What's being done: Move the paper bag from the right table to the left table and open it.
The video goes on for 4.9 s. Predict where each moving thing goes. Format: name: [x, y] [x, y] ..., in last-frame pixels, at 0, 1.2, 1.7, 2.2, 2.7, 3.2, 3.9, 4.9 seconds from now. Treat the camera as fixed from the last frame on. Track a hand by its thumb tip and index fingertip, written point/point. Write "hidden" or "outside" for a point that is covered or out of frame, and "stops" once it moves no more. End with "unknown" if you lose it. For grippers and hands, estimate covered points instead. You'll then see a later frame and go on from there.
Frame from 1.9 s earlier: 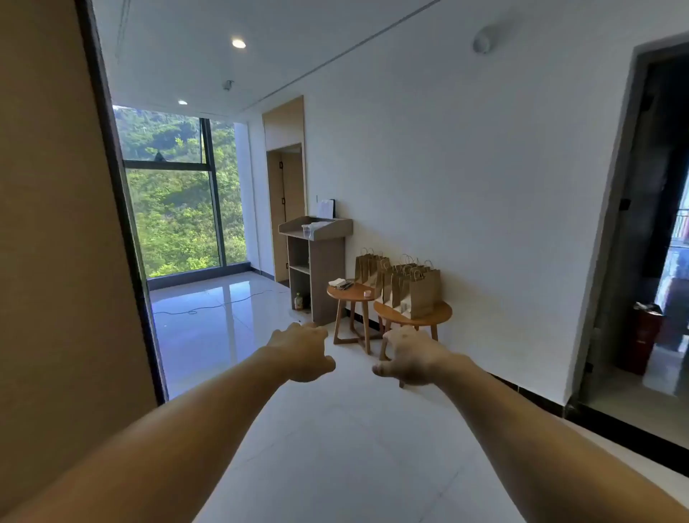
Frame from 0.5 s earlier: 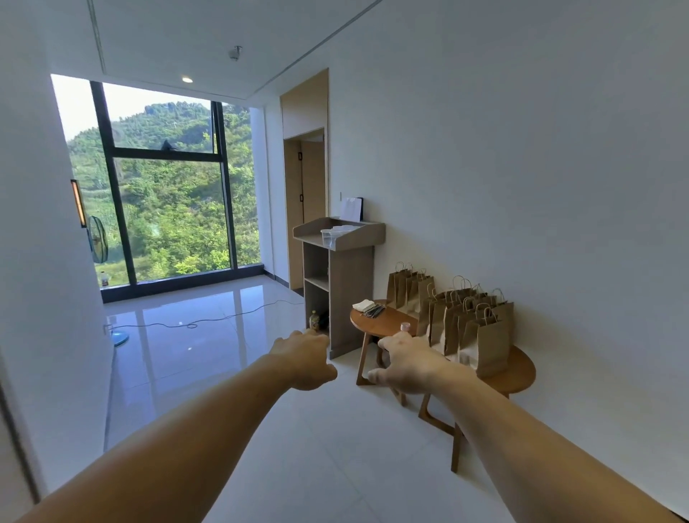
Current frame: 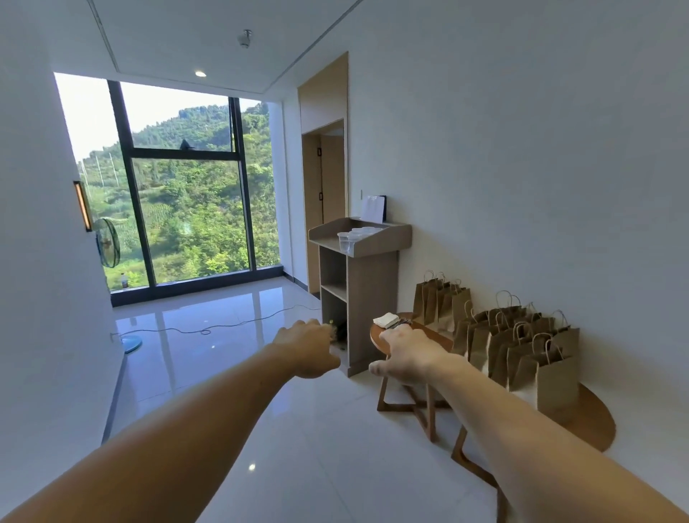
brown paper bag: [460, 311] [460, 311] [460, 311] [460, 311] [460, 311] [455, 308] [426, 298] [413, 308]
left hand: [338, 354]/[330, 330] [350, 261]/[347, 259] [364, 253]/[364, 249] [400, 262]/[403, 261] [436, 279]/[440, 279] [445, 289]/[447, 290] [425, 289]/[419, 294] [407, 307]/[403, 309]
right hand: [367, 366]/[381, 337] [363, 268]/[370, 261] [372, 259]/[380, 254] [407, 267]/[418, 266] [451, 286]/[452, 286] [459, 299]/[457, 297] [430, 290]/[427, 288] [424, 311]/[428, 313]

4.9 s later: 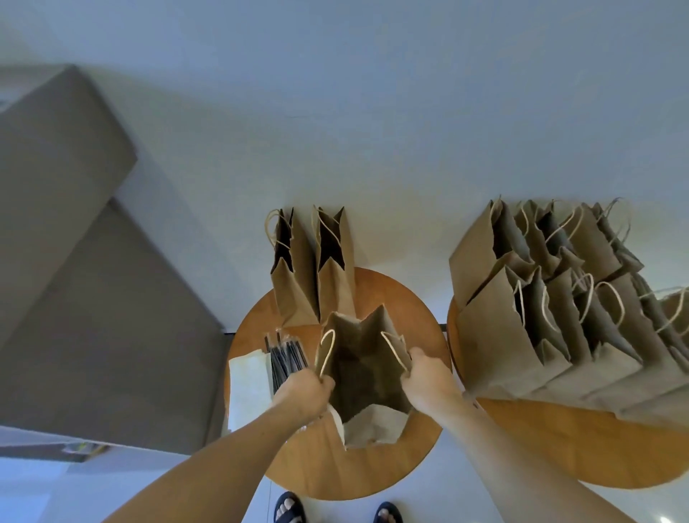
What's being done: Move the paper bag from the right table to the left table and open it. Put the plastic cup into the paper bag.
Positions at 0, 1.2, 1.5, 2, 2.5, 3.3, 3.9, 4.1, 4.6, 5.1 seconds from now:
brown paper bag: [364, 380] [338, 390] [338, 390] [338, 390] [338, 390] [338, 390] [338, 390] [338, 390] [353, 394] [353, 390]
clear lidded plastic cup: outside outside outside outside outside outside [321, 217] [364, 256] [349, 300] [365, 319]
left hand: [328, 374]/[325, 390] [160, 259]/[142, 217] outside outside outside outside [274, 211]/[273, 174] [320, 288]/[317, 254] [353, 366]/[337, 372] [325, 365]/[327, 376]
right hand: [401, 367]/[405, 360] [219, 265]/[215, 228] outside outside outside outside [314, 226]/[303, 157] [360, 264]/[352, 205] [343, 311]/[344, 257] [362, 331]/[354, 275]

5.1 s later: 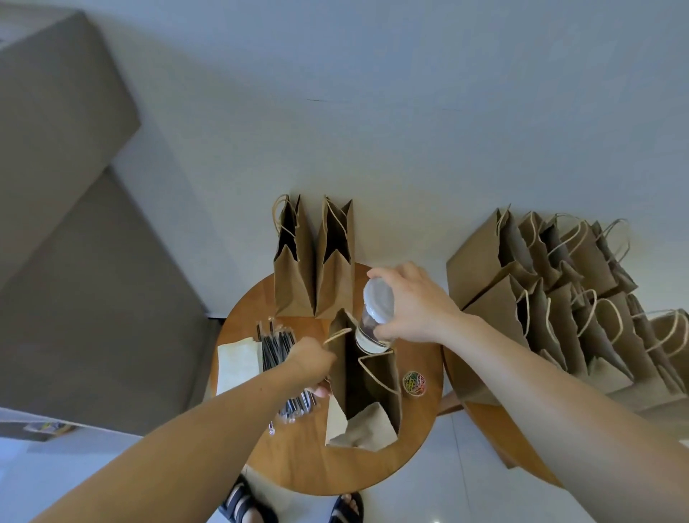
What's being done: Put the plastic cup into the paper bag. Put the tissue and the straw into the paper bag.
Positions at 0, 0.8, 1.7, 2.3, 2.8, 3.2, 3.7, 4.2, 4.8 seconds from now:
brown paper bag: [363, 388] [367, 396] [373, 372] [356, 349] [356, 353] [352, 351] [359, 354] stops
clear lidded plastic cup: [377, 316] [350, 376] [385, 353] [343, 363] [341, 365] [345, 362] [351, 358] stops
left hand: [326, 359]/[328, 371] [326, 360]/[328, 375] [331, 355]/[332, 355] [308, 350]/[309, 350] [307, 349]/[309, 347] [317, 330]/[312, 330] [238, 347]/[241, 336] [214, 363]/[214, 365] [217, 366]/[218, 363]
right hand: [372, 328]/[368, 271] [363, 392]/[348, 352] [381, 373]/[389, 322] [347, 373]/[346, 337] [342, 372]/[341, 336] [343, 344]/[334, 328] [259, 315]/[261, 323] [248, 371]/[262, 373] [259, 375]/[263, 382]

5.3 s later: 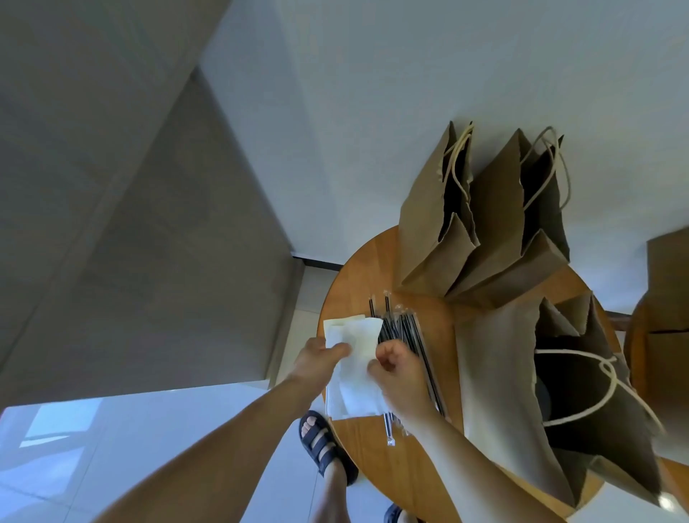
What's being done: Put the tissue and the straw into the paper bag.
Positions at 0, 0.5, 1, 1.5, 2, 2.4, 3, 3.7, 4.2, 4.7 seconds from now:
brown paper bag: [554, 399] [554, 399] [554, 399] [554, 399] [554, 399] [554, 399] [561, 419] [554, 404] [557, 410] [566, 415]
white tissue: [356, 367] [356, 365] [370, 339] [501, 304] outside outside [559, 375] [511, 387] [529, 402] [529, 402]
wrapped black straw: hidden [395, 350] [390, 328] [481, 313] outside outside [548, 363] [529, 380] [518, 389] [518, 389]
left hand: [347, 346]/[336, 348] [345, 340]/[345, 340] [360, 326]/[364, 311] [491, 306]/[487, 287] outside [559, 448]/[521, 385] [497, 381]/[501, 409] [494, 392]/[497, 409] [519, 407]/[516, 420] [543, 419]/[540, 428]
right hand: [369, 367]/[371, 361] [396, 369]/[407, 367] [386, 355]/[390, 354] [480, 353]/[513, 343] outside outside [564, 392]/[574, 390] [511, 386]/[510, 383] [605, 367]/[612, 321] outside/[676, 431]

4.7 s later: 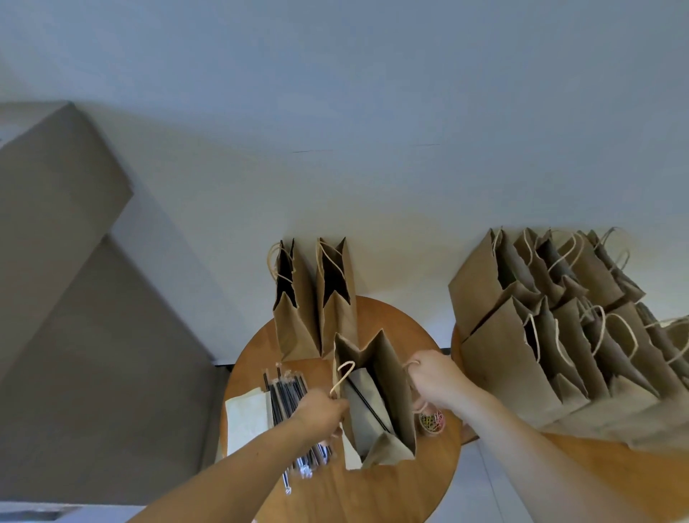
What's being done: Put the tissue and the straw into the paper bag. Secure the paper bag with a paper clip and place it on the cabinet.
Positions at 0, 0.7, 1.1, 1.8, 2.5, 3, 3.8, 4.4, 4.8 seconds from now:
brown paper bag: [375, 404] [376, 412] [387, 405] [389, 397] [388, 398] [381, 401] [372, 410] stops
orange-pink paper clip: hidden hidden hidden hidden hidden [403, 379] [371, 369] [371, 367] hidden
left hand: [341, 402]/[342, 411] [380, 405]/[369, 403] [360, 385]/[357, 402] [371, 378]/[370, 389] [369, 376]/[370, 381] [368, 374]/[368, 384] [362, 379]/[363, 388] stops
right hand: [411, 371]/[405, 384] [392, 359]/[381, 370] [423, 377]/[426, 359] [437, 414]/[437, 417] [433, 412]/[429, 416] [397, 387]/[394, 373] [368, 375]/[367, 367] [367, 366]/[360, 363] [372, 372]/[362, 367]

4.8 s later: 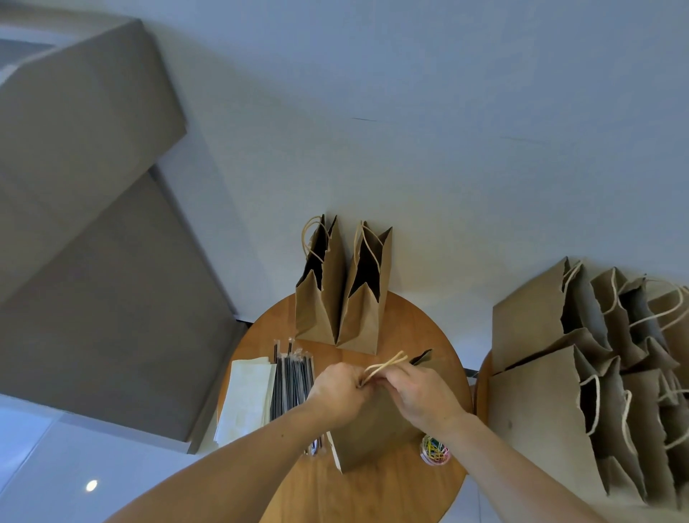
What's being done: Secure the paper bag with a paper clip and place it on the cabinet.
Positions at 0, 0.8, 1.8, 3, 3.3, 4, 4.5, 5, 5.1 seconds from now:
brown paper bag: [377, 421] [379, 425] [370, 407] hidden hidden outside outside outside outside
left hand: [370, 384]/[370, 401] [372, 391]/[367, 406] [308, 402]/[307, 424] unknown
right hand: [383, 383]/[374, 375] [386, 383]/[380, 378] [422, 354]/[418, 353] unknown

